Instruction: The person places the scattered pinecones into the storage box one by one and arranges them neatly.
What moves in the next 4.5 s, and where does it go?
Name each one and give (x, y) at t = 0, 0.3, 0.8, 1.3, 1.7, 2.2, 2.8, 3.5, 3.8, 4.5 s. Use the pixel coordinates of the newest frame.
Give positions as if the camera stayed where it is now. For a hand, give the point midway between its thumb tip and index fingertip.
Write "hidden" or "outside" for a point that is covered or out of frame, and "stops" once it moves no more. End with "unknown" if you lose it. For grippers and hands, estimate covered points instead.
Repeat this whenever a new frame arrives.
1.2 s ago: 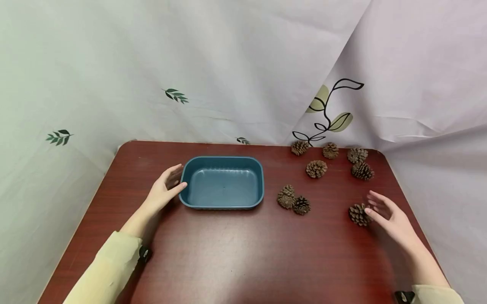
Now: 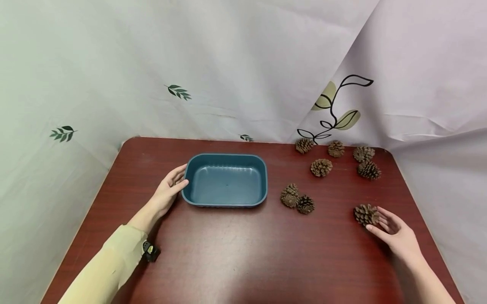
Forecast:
open-scaled brown pinecone: (366, 215) (366, 215) (364, 213) (358, 202) (343, 192) (323, 185) (294, 177) (251, 178) (235, 180) (211, 185)
right hand: (374, 218) (370, 218) (367, 215) (361, 203) (346, 193) (325, 185) (297, 178) (249, 177) (231, 179) (205, 184)

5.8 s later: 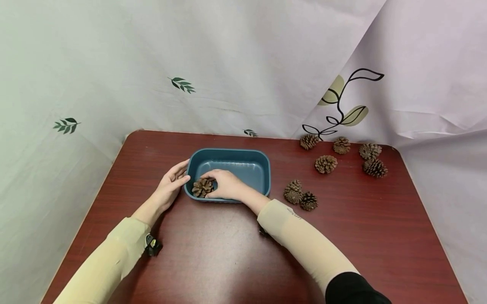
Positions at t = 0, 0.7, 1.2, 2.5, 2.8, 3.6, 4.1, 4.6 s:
right hand: (198, 188) (213, 175) (245, 167) (298, 179) (298, 181) (294, 186) stops

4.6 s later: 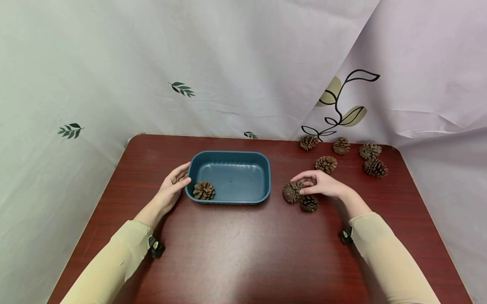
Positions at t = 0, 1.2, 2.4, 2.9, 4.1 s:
large brown pinecone: (293, 192) (286, 175) (244, 177) (236, 182) (226, 186)
right hand: (294, 188) (286, 171) (241, 174) (232, 181) (216, 190)

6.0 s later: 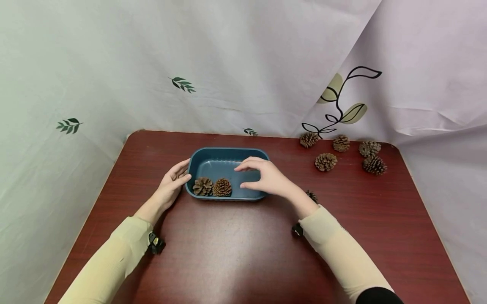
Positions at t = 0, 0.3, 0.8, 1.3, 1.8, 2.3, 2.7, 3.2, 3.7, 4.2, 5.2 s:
small dark pinecone: (311, 197) (311, 197) (311, 197) (311, 197) (311, 197) (311, 197) (311, 197) (311, 197) (306, 199) (306, 194) (300, 182)
right hand: (233, 180) (246, 178) (269, 176) (292, 177) (306, 183) (311, 189) (310, 192) (309, 197) (307, 197) (308, 192) (301, 180)

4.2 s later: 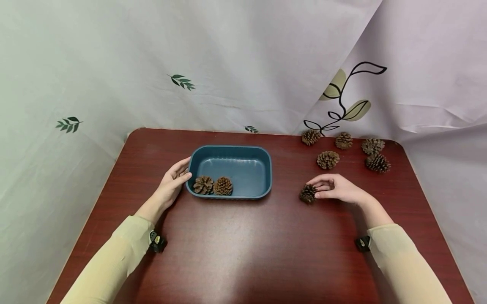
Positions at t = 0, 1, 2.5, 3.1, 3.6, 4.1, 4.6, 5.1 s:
small dark pinecone: (307, 193) (301, 181) (257, 173) (247, 178) (244, 182) (241, 184) stops
right hand: (310, 191) (302, 178) (256, 171) (243, 178) (237, 183) (235, 187) stops

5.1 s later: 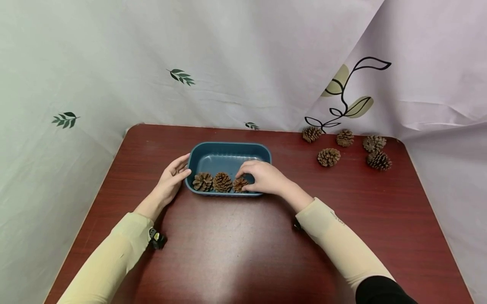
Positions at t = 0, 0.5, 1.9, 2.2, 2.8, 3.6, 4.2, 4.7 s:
right hand: (235, 185) (232, 186) (248, 170) (258, 164) (285, 153) (327, 151) (338, 150) (335, 151)

